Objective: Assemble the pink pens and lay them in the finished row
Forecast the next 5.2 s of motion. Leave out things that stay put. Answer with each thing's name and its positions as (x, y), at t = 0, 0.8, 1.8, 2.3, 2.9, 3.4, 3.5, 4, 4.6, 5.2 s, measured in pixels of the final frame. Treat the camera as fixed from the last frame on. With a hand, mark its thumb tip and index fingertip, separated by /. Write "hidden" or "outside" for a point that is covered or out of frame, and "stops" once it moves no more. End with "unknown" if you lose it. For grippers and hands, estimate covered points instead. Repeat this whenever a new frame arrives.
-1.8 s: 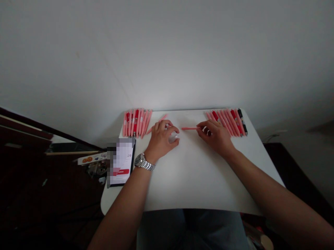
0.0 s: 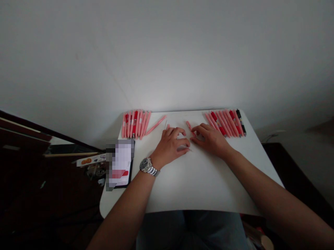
left hand: (188, 150)/(188, 147) (184, 138)/(182, 137) (181, 135)/(182, 135) (165, 129)/(164, 129) (166, 132)/(167, 129) (167, 131)/(168, 130) (166, 131)/(168, 130) (165, 130)/(166, 130) (168, 129)/(169, 128) (173, 130)/(176, 128)
right hand: (192, 138)/(192, 133) (193, 138)/(192, 137) (192, 141)/(192, 141) (195, 137)/(193, 136) (193, 140)/(189, 132) (192, 140)/(189, 133) (193, 140)/(189, 133) (194, 137)/(191, 133) (194, 138)/(186, 132) (193, 138)/(187, 131)

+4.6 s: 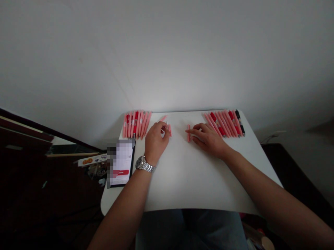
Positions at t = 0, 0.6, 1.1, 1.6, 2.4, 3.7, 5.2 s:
pink pen barrel: (189, 133) (189, 133) (191, 132) (193, 130) (193, 130) (190, 135) (194, 128)
small pink pen plunger: hidden (175, 127) (176, 127) (176, 128) (178, 129) (182, 134) hidden
left hand: (167, 129)/(168, 128) (173, 130)/(175, 128) (173, 130)/(176, 129) (174, 132)/(177, 130) (176, 132)/(178, 130) (183, 136)/(184, 134) (185, 141)/(187, 141)
right hand: (193, 138)/(186, 132) (192, 138)/(186, 132) (193, 137)/(190, 135) (195, 134)/(193, 132) (196, 132)/(194, 130) (193, 137)/(190, 135) (197, 131)/(196, 129)

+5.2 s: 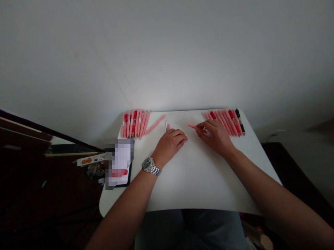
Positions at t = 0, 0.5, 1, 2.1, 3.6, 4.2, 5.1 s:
pink pen barrel: (195, 127) (195, 127) (195, 128) (191, 133) (191, 133) (193, 131) (198, 127)
left hand: (186, 141)/(188, 141) (184, 140)/(187, 140) (182, 138)/(186, 136) (178, 130)/(180, 128) (183, 134)/(184, 130) (179, 131)/(182, 130) (172, 128)/(173, 127)
right hand: (198, 130)/(197, 129) (197, 131)/(197, 129) (197, 131)/(196, 130) (194, 136)/(192, 134) (193, 136)/(191, 135) (195, 135)/(193, 132) (198, 131)/(197, 128)

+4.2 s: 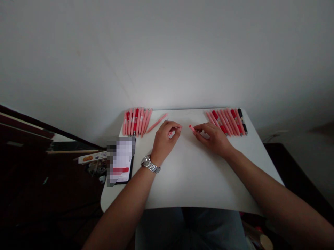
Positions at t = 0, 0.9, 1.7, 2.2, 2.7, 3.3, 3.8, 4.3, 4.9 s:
pink pen barrel: (194, 130) (199, 126) stops
small pink pen insert: hidden hidden hidden hidden (171, 127) (173, 130) (177, 132) (178, 130) (176, 129)
left hand: (179, 129)/(182, 128) (172, 126)/(173, 125) (168, 125)/(169, 124) (170, 127)/(170, 125) (170, 130)/(173, 127) (172, 131)/(173, 130) (176, 132)/(175, 130) (175, 131)/(175, 130) (175, 129)/(176, 129)
right hand: (195, 133)/(193, 130) (198, 129)/(198, 126) (198, 130)/(200, 122) stops

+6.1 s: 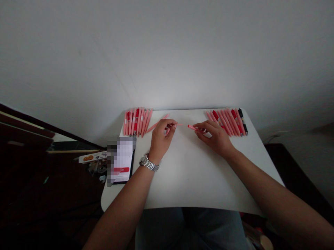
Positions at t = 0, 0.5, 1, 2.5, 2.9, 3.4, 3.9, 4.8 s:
pink pen barrel: (195, 128) (192, 130) (192, 131) (200, 125) (201, 124) (199, 127) (202, 125) (201, 124)
small pink pen insert: (177, 124) (181, 127) (184, 130) hidden hidden hidden hidden hidden
left hand: (176, 125)/(177, 125) (180, 129)/(180, 128) (183, 131)/(183, 130) (180, 129)/(182, 128) stops
right hand: (197, 131)/(193, 128) (195, 134)/(191, 130) (194, 135)/(190, 131) (199, 129)/(202, 124) (200, 129)/(206, 117) (198, 130)/(199, 122) (200, 128)/(209, 119) (200, 128)/(209, 120)

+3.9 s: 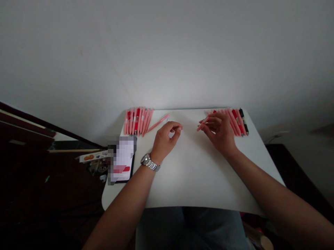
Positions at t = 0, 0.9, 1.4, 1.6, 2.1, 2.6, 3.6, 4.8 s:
left hand: (180, 129)/(182, 128) (181, 129)/(183, 128) (180, 129)/(183, 129) (180, 129)/(182, 129) (179, 128)/(181, 128) (165, 125)/(166, 124) (166, 128)/(164, 130) (166, 126)/(163, 129)
right hand: (201, 128)/(210, 118) (201, 128)/(210, 120) (201, 128)/(209, 120) (201, 128)/(210, 119) (200, 129)/(205, 119) stops

